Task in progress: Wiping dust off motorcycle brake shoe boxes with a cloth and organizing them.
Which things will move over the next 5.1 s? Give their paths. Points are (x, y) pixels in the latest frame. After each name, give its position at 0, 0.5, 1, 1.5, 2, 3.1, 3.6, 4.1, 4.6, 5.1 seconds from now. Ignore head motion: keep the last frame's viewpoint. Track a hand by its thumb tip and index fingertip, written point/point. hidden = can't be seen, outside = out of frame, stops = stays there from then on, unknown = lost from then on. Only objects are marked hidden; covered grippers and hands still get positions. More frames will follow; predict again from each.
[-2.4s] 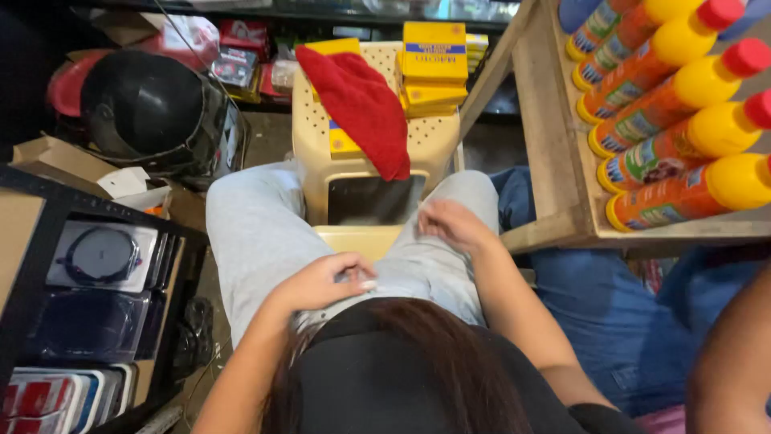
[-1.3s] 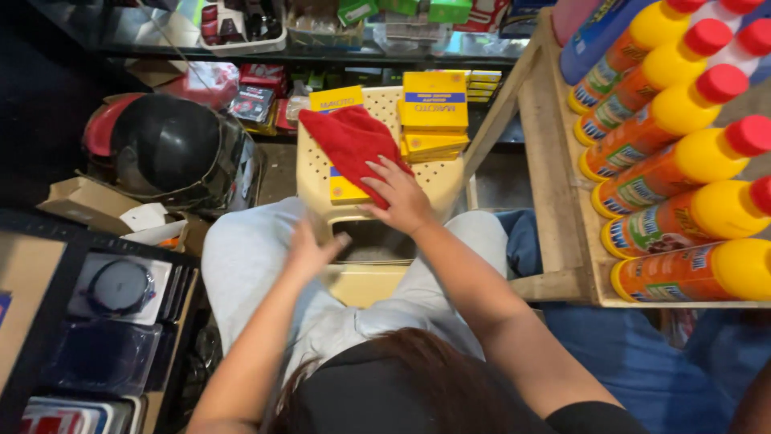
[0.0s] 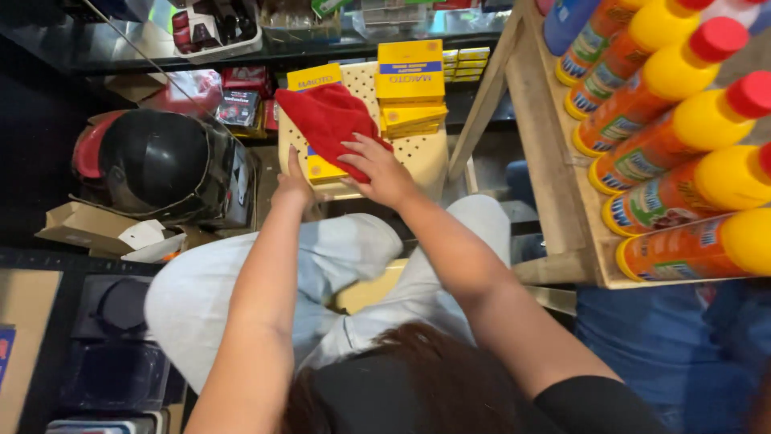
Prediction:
red cloth: (331, 123) (330, 125) (329, 128) (327, 124) (351, 137) (329, 144) (348, 172) (348, 173) (338, 166) (389, 187)
cream plastic stool: (363, 130) (363, 130) (363, 130) (363, 130) (364, 132) (366, 152) stops
yellow Makoto brake shoe box: (326, 164) (326, 164) (326, 164) (326, 164) (326, 164) (344, 194) (342, 199) (339, 204) (337, 209) (349, 196)
left hand: (324, 199)/(289, 147) (329, 196)/(294, 153) (330, 192)/(297, 154) (321, 189)/(277, 153) (307, 171)/(279, 157) (355, 218)/(337, 188) (353, 218)/(336, 199) (350, 224)/(337, 197) (350, 224)/(334, 197) (356, 227)/(340, 202)
right hand: (343, 180)/(339, 156) (347, 190)/(343, 161) (345, 192)/(340, 161) (349, 193)/(346, 158) (393, 208)/(394, 207) (341, 176)/(340, 142) (333, 237)/(349, 199) (345, 239)/(352, 191) (334, 204)/(334, 161) (417, 191)/(421, 176)

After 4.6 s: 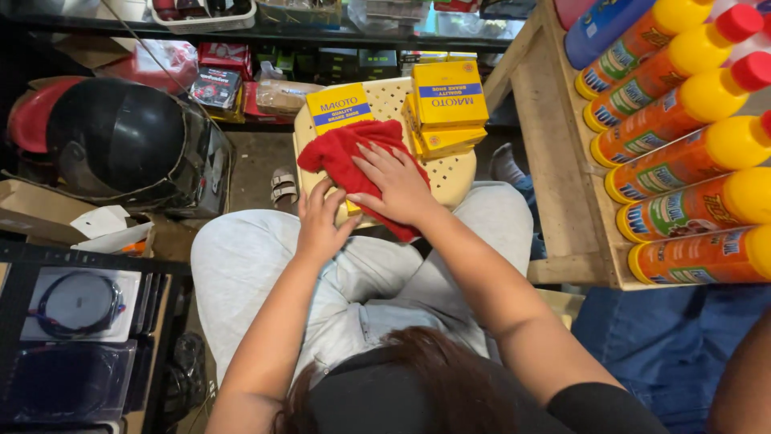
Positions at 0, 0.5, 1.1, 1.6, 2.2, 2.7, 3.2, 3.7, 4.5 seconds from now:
red cloth: (358, 163) (404, 187) (369, 179) (352, 184) (415, 223) (438, 229) (433, 228) (434, 230) (441, 229)
yellow Makoto brake shoe box: (352, 205) (372, 194) (337, 196) (348, 191) (363, 184) (368, 103) (354, 122) (339, 108) (339, 108)
yellow Makoto brake shoe box: (449, 92) (449, 92) (449, 92) (449, 92) (449, 92) (449, 92) (449, 92) (452, 93) (385, 180)
left hand: (360, 221)/(345, 193) (372, 225)/(358, 199) (348, 204)/(347, 218) (331, 210)/(344, 225) (348, 202)/(343, 202) (355, 142)/(343, 108) (357, 158)/(334, 126) (447, 121)/(424, 71) (390, 224)/(376, 158)
right hand: (352, 201)/(353, 157) (430, 193)/(436, 178) (365, 224)/(360, 195) (336, 211)/(328, 174) (439, 226)/(433, 207) (470, 220)/(453, 202) (465, 210)/(451, 202) (461, 213)/(445, 203) (462, 202)/(448, 193)

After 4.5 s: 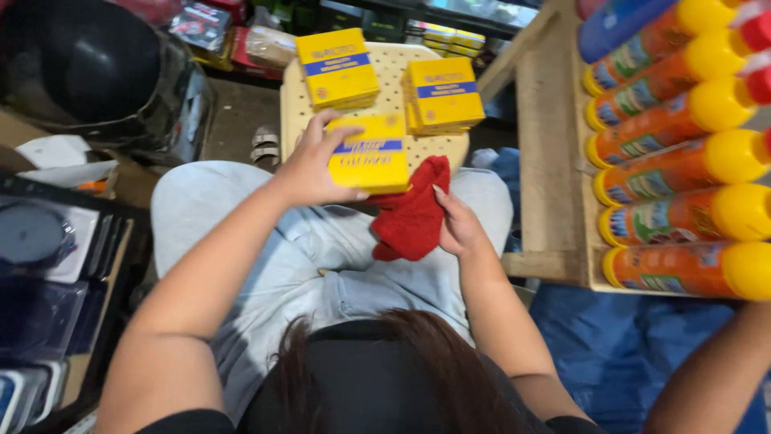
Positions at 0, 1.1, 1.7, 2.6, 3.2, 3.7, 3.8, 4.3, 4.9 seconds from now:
red cloth: (412, 215) (378, 246) (382, 232) (376, 150) (375, 179) (355, 165) (363, 168) (354, 166) (364, 171)
yellow Makoto brake shoe box: (367, 152) (362, 159) (359, 161) (348, 154) (361, 164) (370, 153) (364, 162) (368, 162) (363, 167)
left hand: (362, 200)/(358, 129) (356, 167)/(357, 134) (337, 175)/(318, 175) (360, 207)/(348, 165) (359, 204)/(346, 174) (354, 201)/(332, 153) (353, 202)/(337, 151) (359, 215)/(340, 153) (366, 211)/(347, 157)
right hand: (437, 191)/(424, 179) (384, 210)/(378, 213) (393, 199)/(400, 173) (347, 185)/(348, 157) (349, 217)/(363, 169) (349, 173)/(343, 148) (356, 195)/(351, 169) (349, 211)/(341, 194) (364, 177)/(358, 160)

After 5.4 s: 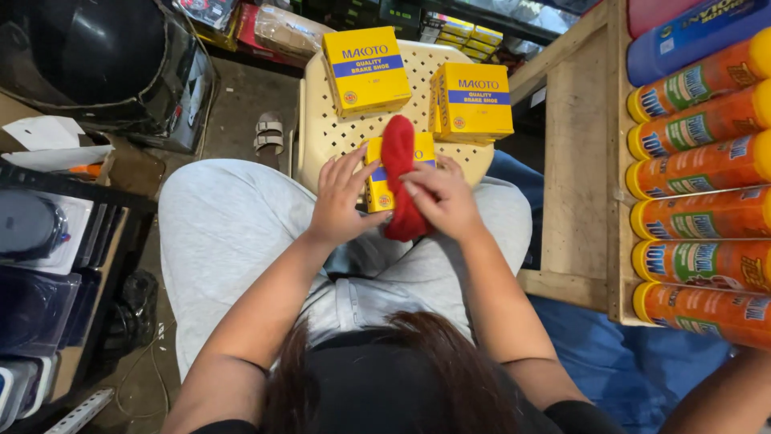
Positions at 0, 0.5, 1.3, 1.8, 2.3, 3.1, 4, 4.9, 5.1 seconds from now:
red cloth: (402, 176) (381, 174) (389, 158) (406, 166) (423, 177) (420, 178) (395, 177) (395, 186) (393, 198)
yellow Makoto brake shoe box: (399, 170) (401, 163) (401, 167) (386, 166) (381, 182) outside (249, 189) (293, 161) (362, 112)
left hand: (390, 211)/(378, 163) (372, 210)/(368, 163) (387, 208)/(371, 156) (386, 210)/(383, 163) (371, 215)/(370, 177) outside (232, 225)/(214, 190) (292, 201)/(262, 168) (354, 168)/(338, 125)
right hand: (409, 188)/(404, 179) (372, 197)/(371, 178) (385, 185)/(374, 163) (414, 164)/(414, 148) (438, 164)/(441, 151) (450, 156)/(449, 148) (408, 177)/(409, 167) (413, 170)/(418, 183) (407, 175)/(410, 187)

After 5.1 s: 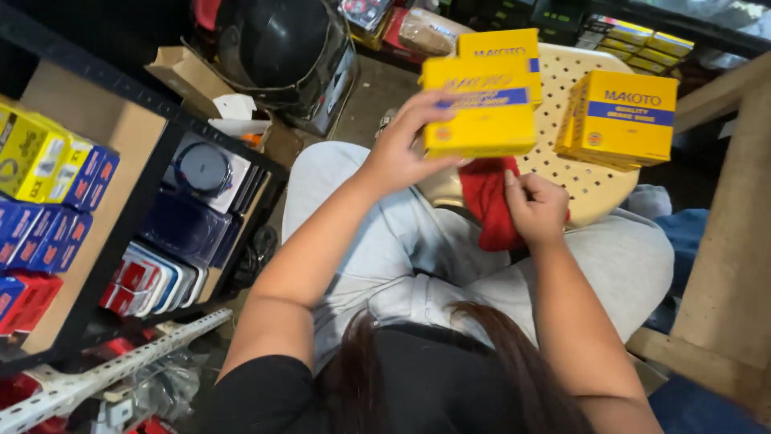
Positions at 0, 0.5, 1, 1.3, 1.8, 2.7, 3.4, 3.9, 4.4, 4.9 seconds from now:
red cloth: (492, 199) (482, 184) (488, 212) (501, 202) (501, 202) (512, 199) (578, 121) stops
yellow Makoto brake shoe box: (478, 105) (499, 54) (507, 47) stops
yellow Makoto brake shoe box: (629, 116) (629, 116) (603, 110) (599, 109) (595, 108) (598, 116) (505, 161) (499, 177) (508, 175) (502, 155)
left hand: (458, 160)/(452, 115) (479, 109)/(474, 74) (560, 169)/(581, 101) (556, 156)/(573, 103) (555, 153)/(568, 102) (549, 170)/(555, 125) (472, 176)/(448, 120) (455, 176)/(472, 147) (460, 175)/(475, 140) (474, 176)/(462, 118)
right hand: (512, 179)/(512, 191) (500, 174)/(503, 192) (481, 184)/(485, 184) (557, 158)/(576, 155) (547, 156)/(566, 151) (530, 183)/(537, 167) (505, 175)/(526, 156) (485, 194)/(511, 163) (500, 188)/(548, 165) (504, 184)/(528, 162)

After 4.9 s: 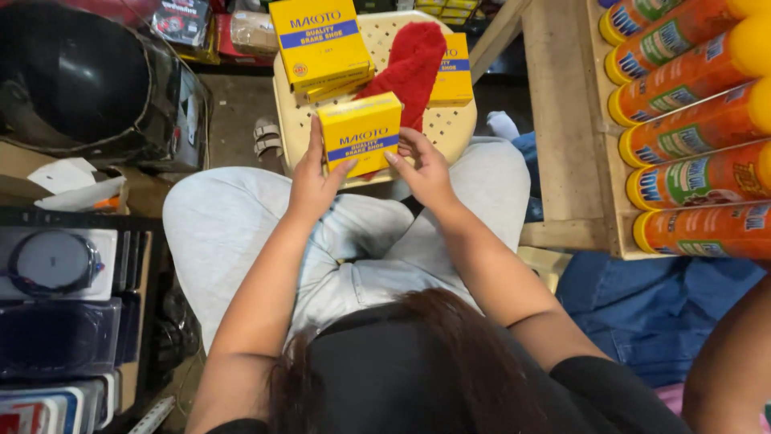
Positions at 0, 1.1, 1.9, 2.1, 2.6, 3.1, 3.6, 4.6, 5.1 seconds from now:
yellow Makoto brake shoe box: (361, 135) (358, 157) (376, 170) (375, 163) (395, 142) (375, 153) (388, 155) (387, 150) (396, 161)
left hand: (353, 163)/(313, 116) (355, 178)/(320, 150) (376, 191)/(362, 160) (380, 183)/(362, 151) (367, 174)/(356, 125) (360, 168)/(345, 128) (374, 171)/(388, 147) (386, 175)/(415, 151) (385, 189)/(406, 155)
right hand: (386, 157)/(396, 128) (378, 174)/(389, 137) (382, 173)/(383, 142) (379, 168)/(385, 136) (393, 162)/(393, 153) (392, 164)/(397, 125) (393, 161)/(396, 128) (391, 159)/(399, 131) (384, 160)/(395, 133)

